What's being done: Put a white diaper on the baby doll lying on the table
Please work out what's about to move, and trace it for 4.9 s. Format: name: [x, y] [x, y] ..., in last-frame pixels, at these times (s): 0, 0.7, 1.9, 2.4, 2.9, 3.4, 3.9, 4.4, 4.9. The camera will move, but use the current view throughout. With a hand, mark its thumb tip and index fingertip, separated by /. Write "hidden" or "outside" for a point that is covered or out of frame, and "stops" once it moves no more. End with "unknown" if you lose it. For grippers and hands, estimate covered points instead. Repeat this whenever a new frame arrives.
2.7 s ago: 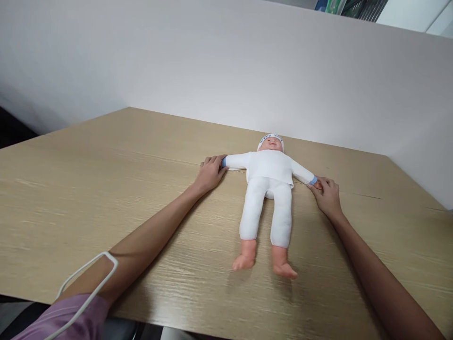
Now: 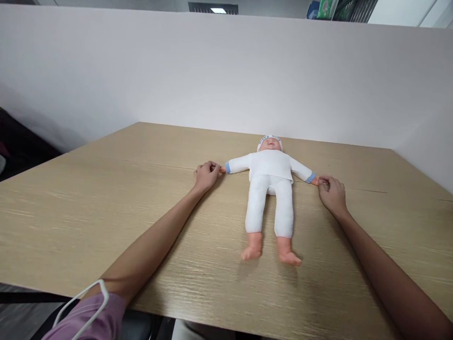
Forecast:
white diaper: hidden hidden outside outside outside outside outside [267, 316] [267, 327]
right hand: [320, 182]/[318, 181] [321, 183]/[321, 181] [349, 276]/[343, 262] outside outside outside [279, 328]/[282, 300] [252, 324]/[252, 279] [252, 331]/[252, 280]

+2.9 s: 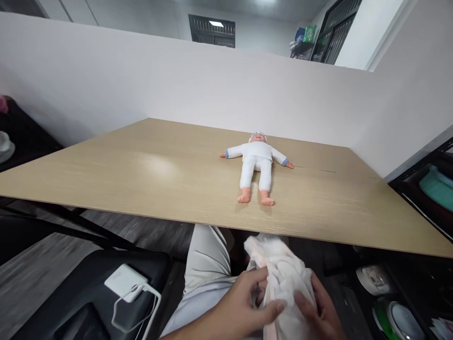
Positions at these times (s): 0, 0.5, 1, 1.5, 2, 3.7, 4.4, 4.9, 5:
baby doll in white clothes: [257, 159] [257, 159] [257, 159] [257, 159] [257, 159] [252, 144] [255, 153] stops
white diaper: [282, 288] [257, 248] [254, 248] [249, 223] [249, 232] hidden [252, 184] stops
left hand: [282, 304]/[278, 294] [250, 248]/[248, 254] [247, 251]/[241, 259] [231, 210]/[233, 208] [246, 194]/[269, 192] [264, 148]/[269, 141] [251, 170]/[256, 167] [232, 189]/[243, 183] [232, 187]/[244, 183]
right hand: [293, 304]/[296, 268] [261, 249]/[266, 250] [255, 221]/[257, 211] [240, 229]/[241, 210] [241, 233]/[241, 208] unknown

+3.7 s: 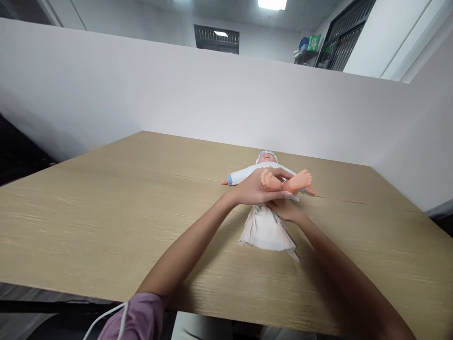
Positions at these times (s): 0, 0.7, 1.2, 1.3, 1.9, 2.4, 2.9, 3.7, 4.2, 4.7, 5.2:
baby doll in white clothes: [269, 179] [273, 190] [269, 191] [269, 191] [269, 203] stops
white diaper: hidden [266, 225] [266, 225] [266, 225] [267, 226] [269, 218] [268, 192] [268, 210] [267, 214] [268, 216] [266, 210]
left hand: [293, 198]/[296, 183] [272, 227]/[279, 220] [241, 241]/[257, 234] [241, 239]/[257, 234] [247, 235]/[258, 228] [255, 228]/[256, 228] [266, 173]/[264, 177] [281, 190]/[278, 188] [288, 209]/[288, 197] [285, 213]/[288, 184] [243, 204]/[242, 196]

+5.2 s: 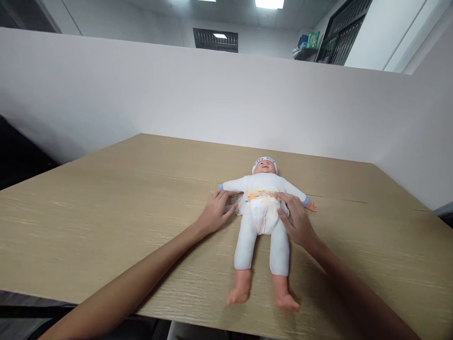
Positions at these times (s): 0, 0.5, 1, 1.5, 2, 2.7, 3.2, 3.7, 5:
left hand: [238, 205]/[238, 196] [233, 200]/[225, 207] [257, 188]/[252, 200] [255, 192]/[247, 194] [261, 233]/[252, 234] [260, 229]/[257, 229] [259, 229]/[249, 218] [260, 229]/[255, 224] [242, 198]/[236, 189]
right hand: [279, 210]/[274, 196] [250, 199]/[262, 198] [252, 198]/[261, 200] [264, 193]/[264, 193] [273, 233]/[278, 237] [267, 238]/[267, 230] [271, 232]/[280, 225] [273, 230]/[275, 228] [294, 204]/[299, 193]

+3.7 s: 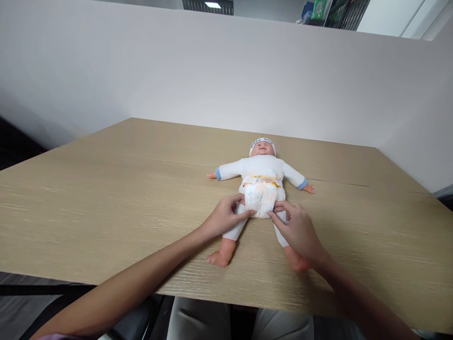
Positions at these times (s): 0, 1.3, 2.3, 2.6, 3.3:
baby doll in white clothes: [262, 185] [262, 187] outside outside outside
left hand: [257, 211]/[252, 207] [238, 181]/[232, 173] unknown
right hand: [270, 213]/[272, 211] [292, 187]/[297, 176] outside outside/[272, 327] outside

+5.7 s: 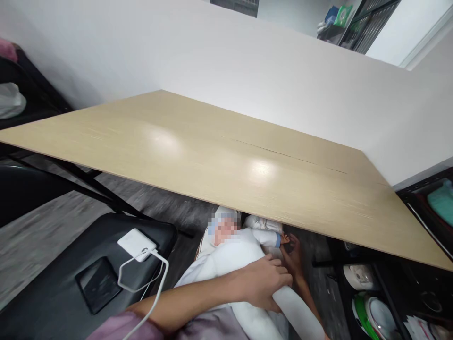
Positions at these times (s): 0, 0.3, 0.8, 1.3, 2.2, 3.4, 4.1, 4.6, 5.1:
baby doll in white clothes: [248, 274] [248, 274] [241, 286] [269, 251] [268, 181] [269, 150] [272, 146] stops
white diaper: [265, 226] [269, 226] [269, 226] [269, 226] [269, 226] [269, 226] [269, 226] [274, 243] [286, 259]
left hand: [286, 320]/[293, 297] [283, 317]/[294, 302] [197, 303]/[205, 292] [225, 229]/[222, 205] [248, 161]/[242, 157] [241, 142]/[238, 135] unknown
right hand: [278, 241]/[279, 231] [272, 251]/[269, 231] [250, 242]/[244, 232] [298, 215]/[295, 206] [292, 177]/[294, 173] [296, 159]/[300, 156] unknown

